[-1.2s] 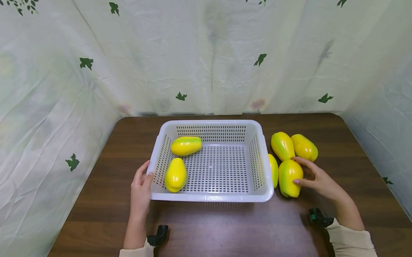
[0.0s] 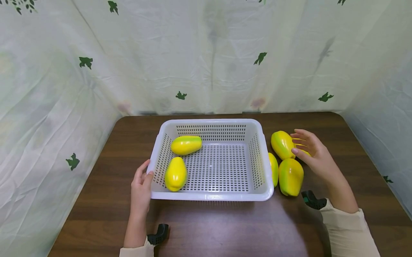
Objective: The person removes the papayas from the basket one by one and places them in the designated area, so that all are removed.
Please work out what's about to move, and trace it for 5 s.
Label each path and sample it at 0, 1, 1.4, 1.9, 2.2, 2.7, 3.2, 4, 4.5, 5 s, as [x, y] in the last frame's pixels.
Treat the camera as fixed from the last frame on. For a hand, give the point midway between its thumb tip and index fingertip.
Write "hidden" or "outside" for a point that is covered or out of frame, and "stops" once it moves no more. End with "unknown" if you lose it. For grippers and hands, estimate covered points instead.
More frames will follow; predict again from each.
right hand: [287, 140] [239, 122] [219, 124] [200, 129] [194, 132] [190, 135] [184, 142] [183, 145] [184, 143] [184, 139]

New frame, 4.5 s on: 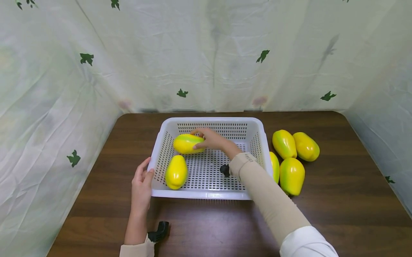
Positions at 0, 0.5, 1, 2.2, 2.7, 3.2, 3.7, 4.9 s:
yellow-green papaya: [189, 143] [188, 139] [191, 133] [215, 131] [229, 132] [248, 131] [273, 138] [317, 168]
right hand: [185, 141] [185, 137] [190, 132] [216, 130] [230, 132] [252, 133] [277, 141] [319, 173]

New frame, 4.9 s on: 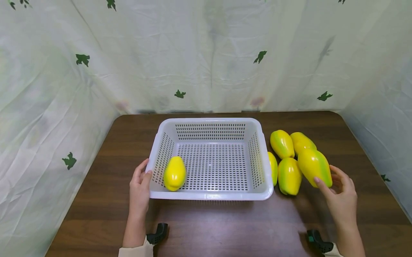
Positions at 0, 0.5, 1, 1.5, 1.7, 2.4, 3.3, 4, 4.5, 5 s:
yellow-green papaya: [315, 168] [317, 172] [315, 176] stops
right hand: [317, 172] [318, 176] [315, 178] [315, 178] [318, 175] [314, 165] [290, 139] [248, 123] [212, 123] [190, 134]

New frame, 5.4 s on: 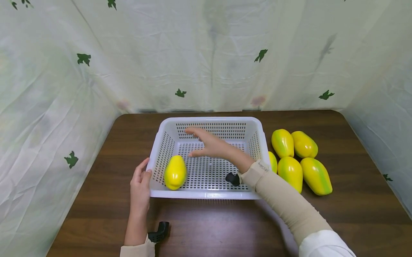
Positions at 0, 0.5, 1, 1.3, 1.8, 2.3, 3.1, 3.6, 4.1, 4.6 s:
yellow-green papaya: [175, 173] [175, 173] [175, 173] [175, 173] [175, 175] [175, 173] [177, 173] [181, 165] [183, 155] [194, 143]
right hand: [180, 143] [171, 160] [168, 167] [167, 168] [165, 171] [167, 168] [173, 165] [179, 157] [184, 146] [198, 135]

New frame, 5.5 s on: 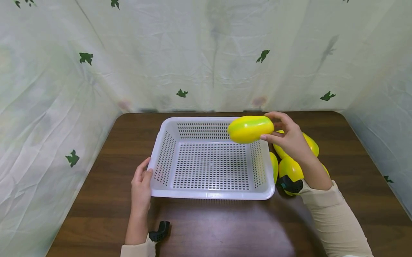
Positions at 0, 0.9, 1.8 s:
yellow-green papaya: [250, 129] [318, 146] [341, 161]
right hand: [257, 125] [328, 147] [349, 166]

